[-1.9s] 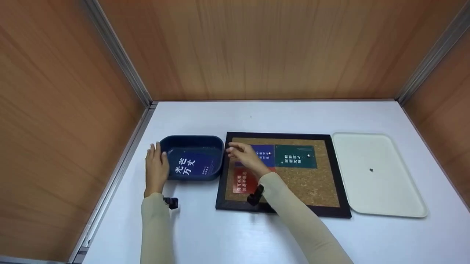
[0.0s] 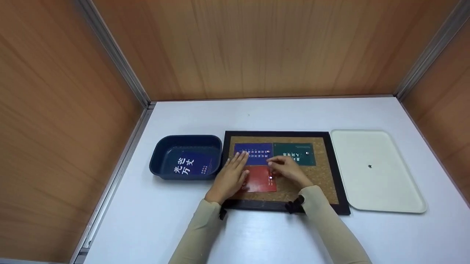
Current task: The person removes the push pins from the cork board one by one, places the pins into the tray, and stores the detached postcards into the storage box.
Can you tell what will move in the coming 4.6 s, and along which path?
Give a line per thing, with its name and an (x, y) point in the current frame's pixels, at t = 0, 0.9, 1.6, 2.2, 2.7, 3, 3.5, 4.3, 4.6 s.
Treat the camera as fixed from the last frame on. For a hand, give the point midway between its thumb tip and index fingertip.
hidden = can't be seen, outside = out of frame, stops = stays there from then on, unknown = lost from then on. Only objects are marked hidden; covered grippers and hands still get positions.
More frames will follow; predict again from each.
left hand: (245, 162) (256, 177) (254, 179) unknown
right hand: (264, 163) (268, 173) (268, 177) stops

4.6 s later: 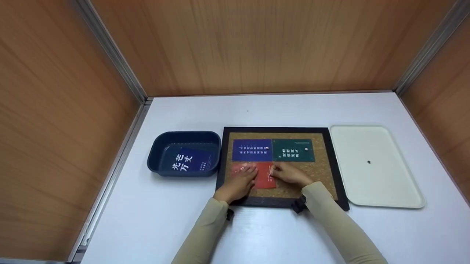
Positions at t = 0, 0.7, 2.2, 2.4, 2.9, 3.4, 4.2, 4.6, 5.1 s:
silver push pin: (270, 174) (271, 173) (274, 171) (276, 171) (284, 168) (297, 164) (320, 158) (334, 158) (349, 161)
right hand: (267, 173) (267, 172) (272, 172) (275, 171) (282, 168) (295, 163) (318, 158) (331, 158) (347, 162)

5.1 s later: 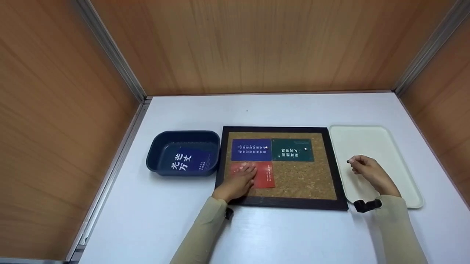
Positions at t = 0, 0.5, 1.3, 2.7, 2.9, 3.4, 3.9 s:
silver push pin: (348, 161) (359, 163) (370, 162) stops
right hand: (346, 161) (356, 163) (366, 164) stops

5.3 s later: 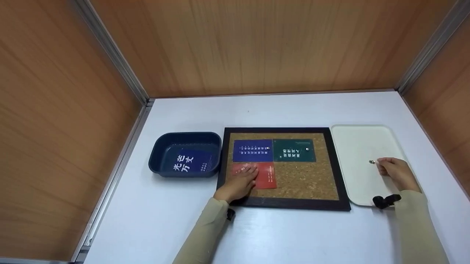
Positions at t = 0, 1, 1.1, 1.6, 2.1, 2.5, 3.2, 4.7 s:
right hand: (373, 161) (362, 150) (359, 149) (343, 146) (328, 145) (315, 147) (295, 152) (276, 162)

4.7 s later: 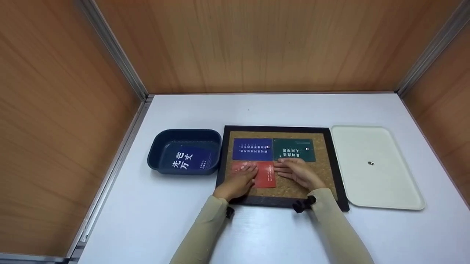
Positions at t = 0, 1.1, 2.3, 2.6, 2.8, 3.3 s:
right hand: (275, 161) (273, 161) (267, 169) stops

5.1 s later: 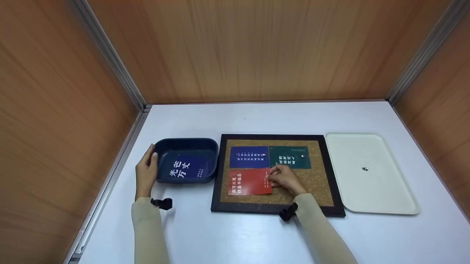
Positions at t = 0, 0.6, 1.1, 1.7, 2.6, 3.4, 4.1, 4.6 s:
red postcard with white text: (250, 181) (250, 181) (250, 181) (250, 182) (250, 181) (248, 177) (241, 167) (233, 160)
left hand: (150, 148) (143, 154) (144, 160) stops
right hand: (264, 177) (264, 177) (264, 177) (264, 176) (265, 175) (263, 170) (257, 161) (250, 154)

